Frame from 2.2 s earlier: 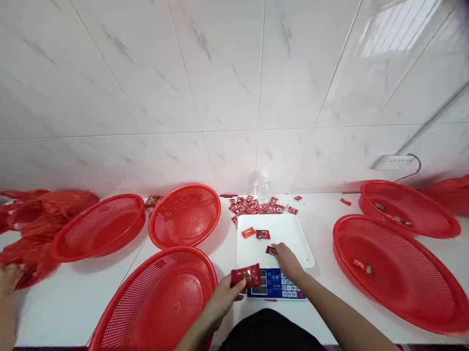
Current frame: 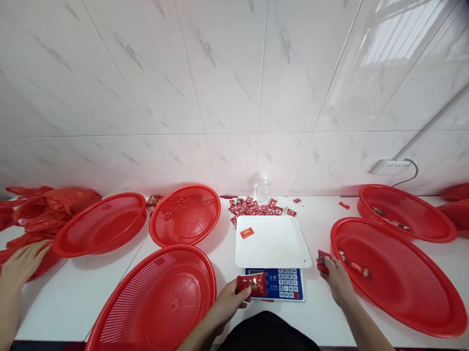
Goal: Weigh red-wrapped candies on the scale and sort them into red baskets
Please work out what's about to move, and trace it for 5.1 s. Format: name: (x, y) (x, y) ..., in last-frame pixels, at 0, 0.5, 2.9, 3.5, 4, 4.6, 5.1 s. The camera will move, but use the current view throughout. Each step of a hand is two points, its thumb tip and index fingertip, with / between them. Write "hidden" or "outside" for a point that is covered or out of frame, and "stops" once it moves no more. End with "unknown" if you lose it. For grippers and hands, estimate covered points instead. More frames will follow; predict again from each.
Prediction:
large red packet with white label: (251, 285) (251, 285) (288, 292) (373, 256) stops
red plastic basket: (155, 305) (155, 305) (155, 305) (172, 325) (174, 327) (199, 268) (195, 263)
left hand: (252, 288)/(253, 285) (251, 288)/(253, 286) (292, 303)/(293, 300) (229, 325)/(214, 303) (223, 328)/(220, 302) (240, 260)/(235, 250) (225, 279)/(219, 257)

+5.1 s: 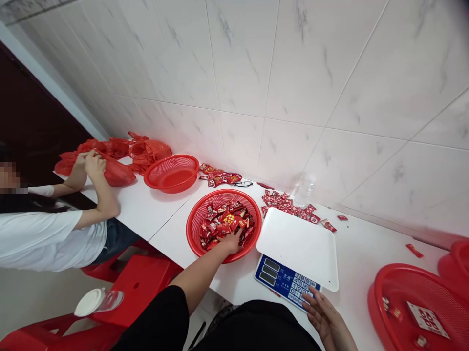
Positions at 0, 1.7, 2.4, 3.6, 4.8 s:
left hand: (243, 247)/(242, 228) (242, 216)/(239, 215) (280, 230)/(278, 225) (248, 234)/(248, 221) (263, 226)/(261, 222)
right hand: (318, 292)/(310, 286) (310, 286)/(305, 282) (325, 291)/(317, 284) (318, 286)/(311, 281) (316, 284)/(309, 278)

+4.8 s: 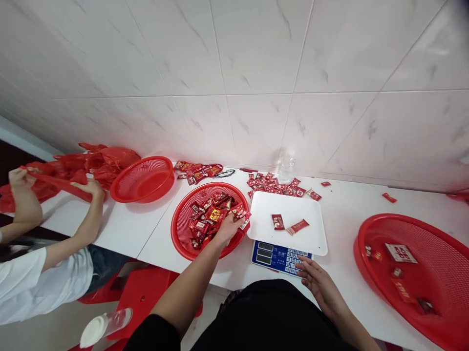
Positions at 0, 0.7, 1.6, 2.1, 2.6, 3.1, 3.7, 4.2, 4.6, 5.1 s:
red and white candy packet: (241, 214) (260, 218) hidden hidden hidden hidden hidden hidden hidden hidden
slim red candy packet: (245, 223) (280, 231) (279, 232) (279, 232) (279, 232) hidden hidden hidden hidden hidden
red packet with gold print: (215, 214) (215, 214) (215, 214) (218, 210) (258, 211) (274, 214) stops
left hand: (247, 218)/(245, 213) (264, 226)/(262, 221) (216, 216)/(216, 220) (219, 213)/(218, 212) (254, 213)/(251, 208) (300, 232)/(299, 215) (295, 233)/(294, 215) unknown
right hand: (305, 261)/(299, 256) (312, 260)/(305, 256) (308, 262)/(302, 257) (310, 262)/(302, 258) (310, 265)/(303, 260) (334, 275)/(325, 268) (349, 280)/(337, 273) (318, 274)/(310, 269) (301, 273)/(296, 269) (286, 273)/(282, 269)

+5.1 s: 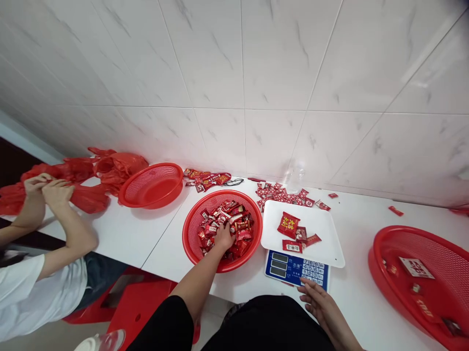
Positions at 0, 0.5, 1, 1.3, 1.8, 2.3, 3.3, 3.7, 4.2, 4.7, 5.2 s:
long red candy packet: (312, 240) (312, 240) (312, 240) (312, 240) (312, 240) (315, 243) (321, 249) (324, 256) (318, 255) (288, 253) (287, 257)
red candy packet with white label: (292, 246) (292, 246) (292, 246) (292, 246) (292, 246) (294, 243) (295, 243) (297, 247) (297, 245) (292, 252) (290, 255)
small pale wrapped candy: hidden hidden (226, 227) (255, 229) (279, 236) hidden hidden hidden hidden hidden hidden
left hand: (235, 236)/(230, 223) (234, 233)/(233, 228) (231, 228)/(230, 232) (259, 229)/(260, 231) (282, 244)/(283, 235) (298, 251)/(299, 235) (298, 244)/(304, 240) (304, 256)/(307, 244) (312, 243)/(309, 244) (295, 235)/(292, 238) (294, 240)/(291, 243)
right hand: (308, 283)/(302, 279) (302, 278)/(297, 275) (294, 278)/(290, 275) (295, 278)/(291, 275) (310, 278)/(305, 275) (314, 249)/(306, 234) (326, 252)/(321, 249) (328, 260)/(323, 259) (323, 255)/(316, 250) (308, 237)/(300, 231) (312, 234)/(303, 234)

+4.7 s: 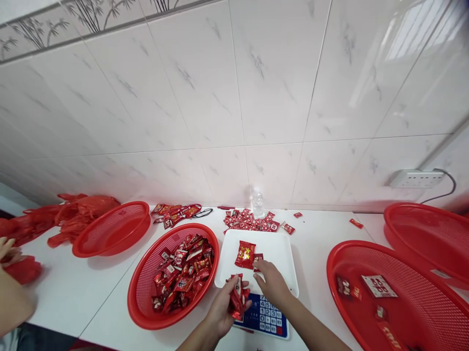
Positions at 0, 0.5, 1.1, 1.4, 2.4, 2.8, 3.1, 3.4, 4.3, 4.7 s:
long red candy packet: (237, 297) (237, 303) (231, 327) (227, 337) hidden hidden hidden hidden hidden hidden
dark red candy packet with white print: (258, 260) (260, 275) (234, 308) (230, 317) hidden hidden hidden hidden hidden hidden
red packet with gold print: (245, 254) (245, 254) (246, 255) (247, 260) (194, 285) (116, 226) hidden hidden hidden hidden
left hand: (240, 275)/(241, 279) (240, 282)/(241, 284) (239, 292)/(239, 295) (233, 298)/(234, 303) (188, 282)/(196, 282) (103, 225)/(109, 222) (136, 224)/(142, 222) (204, 281)/(202, 261) (196, 273)/(196, 258) (193, 256)/(194, 253)
right hand: (256, 276)/(250, 268) (260, 271)/(255, 272) (247, 277)/(241, 262) (251, 273)/(243, 260) (213, 320)/(209, 304) unknown

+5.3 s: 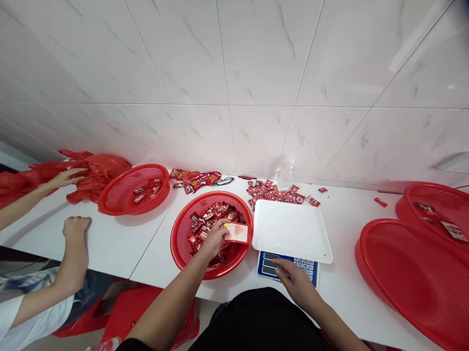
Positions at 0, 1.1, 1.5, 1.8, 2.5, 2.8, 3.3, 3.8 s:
red and cream packet with yellow flower clip: (236, 232) (300, 274) (301, 276) (303, 276) (286, 227) stops
left hand: (230, 233)/(230, 223) (294, 252)/(301, 226) (292, 252)/(301, 228) (295, 250)/(304, 227) unknown
right hand: (278, 269)/(272, 261) (319, 292)/(315, 310) (318, 292)/(325, 318) (318, 295)/(321, 316) (289, 256)/(282, 250) (332, 232)/(312, 222) (326, 239)/(307, 230) (324, 244)/(305, 235)

